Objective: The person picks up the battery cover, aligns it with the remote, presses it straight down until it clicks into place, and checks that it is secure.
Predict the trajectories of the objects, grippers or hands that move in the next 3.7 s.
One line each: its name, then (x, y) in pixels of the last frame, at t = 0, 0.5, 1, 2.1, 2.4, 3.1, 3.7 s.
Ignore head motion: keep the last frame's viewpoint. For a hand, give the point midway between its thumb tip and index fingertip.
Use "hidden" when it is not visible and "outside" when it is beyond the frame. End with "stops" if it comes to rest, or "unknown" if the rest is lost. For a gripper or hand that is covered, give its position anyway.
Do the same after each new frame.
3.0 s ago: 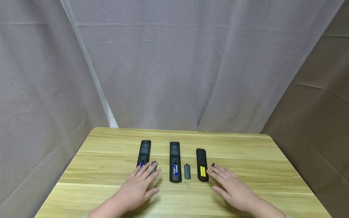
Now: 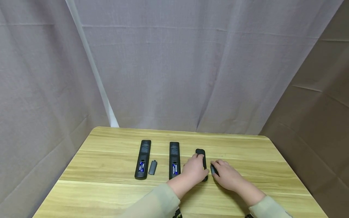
left hand: (210, 161) (210, 162) (210, 161) (210, 155) (210, 155) (206, 154) (204, 155)

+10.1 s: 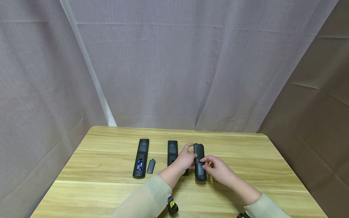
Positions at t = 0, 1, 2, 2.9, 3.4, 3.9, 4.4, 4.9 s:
right hand: (207, 163) (207, 163) (209, 156) (209, 156) (209, 156) (210, 156) (210, 156) (216, 158)

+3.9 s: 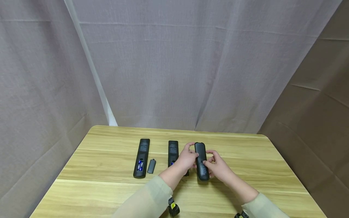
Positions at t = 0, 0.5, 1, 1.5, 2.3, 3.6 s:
right hand: (210, 156) (211, 156) (216, 159) (220, 161) stops

